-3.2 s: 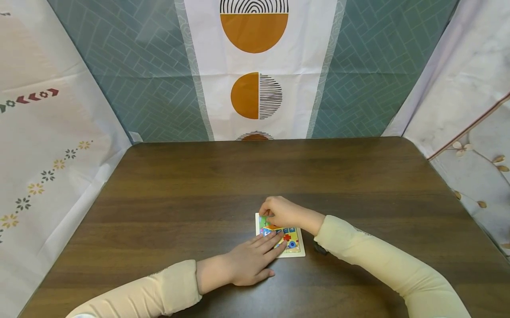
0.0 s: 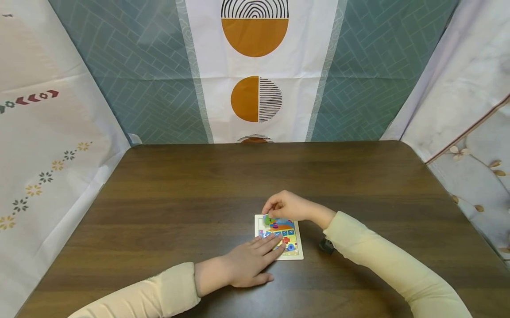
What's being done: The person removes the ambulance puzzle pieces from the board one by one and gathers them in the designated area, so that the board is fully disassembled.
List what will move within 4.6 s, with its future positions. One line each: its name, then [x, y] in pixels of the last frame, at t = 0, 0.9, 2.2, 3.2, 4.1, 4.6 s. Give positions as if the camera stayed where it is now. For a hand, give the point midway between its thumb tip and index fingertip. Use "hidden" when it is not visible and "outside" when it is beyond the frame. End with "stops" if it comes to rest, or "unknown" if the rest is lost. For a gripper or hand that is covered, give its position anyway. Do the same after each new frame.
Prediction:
green tree corner puzzle piece: [269, 220] [303, 194] [312, 187] hidden [312, 188] [312, 188]
right hand: [265, 216] [300, 190] [310, 186] [302, 188] [275, 217] [270, 220]

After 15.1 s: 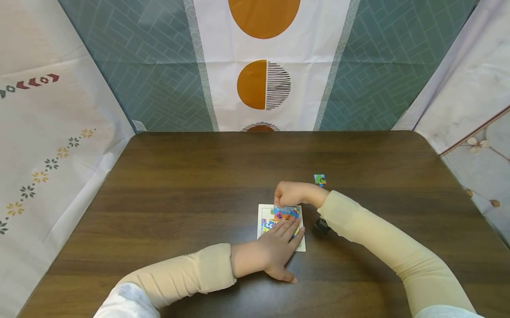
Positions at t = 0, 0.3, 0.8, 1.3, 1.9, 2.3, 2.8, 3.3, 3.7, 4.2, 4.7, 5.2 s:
blue sky edge puzzle piece with two tabs: [280, 212] [279, 212] [278, 212] [277, 209] [290, 200] [311, 194] [329, 184] [337, 181] stops
right hand: [278, 209] [277, 208] [277, 209] [272, 204] [287, 198] [307, 190] [325, 180] [333, 177] stops

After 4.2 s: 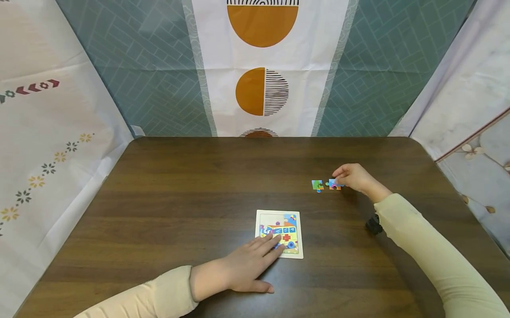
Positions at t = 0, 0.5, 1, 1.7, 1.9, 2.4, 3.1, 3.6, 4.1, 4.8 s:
right hand: [333, 181] [333, 183] [334, 182] [320, 191] [312, 197] [297, 212] [292, 218] [291, 217] [290, 216] [289, 214]

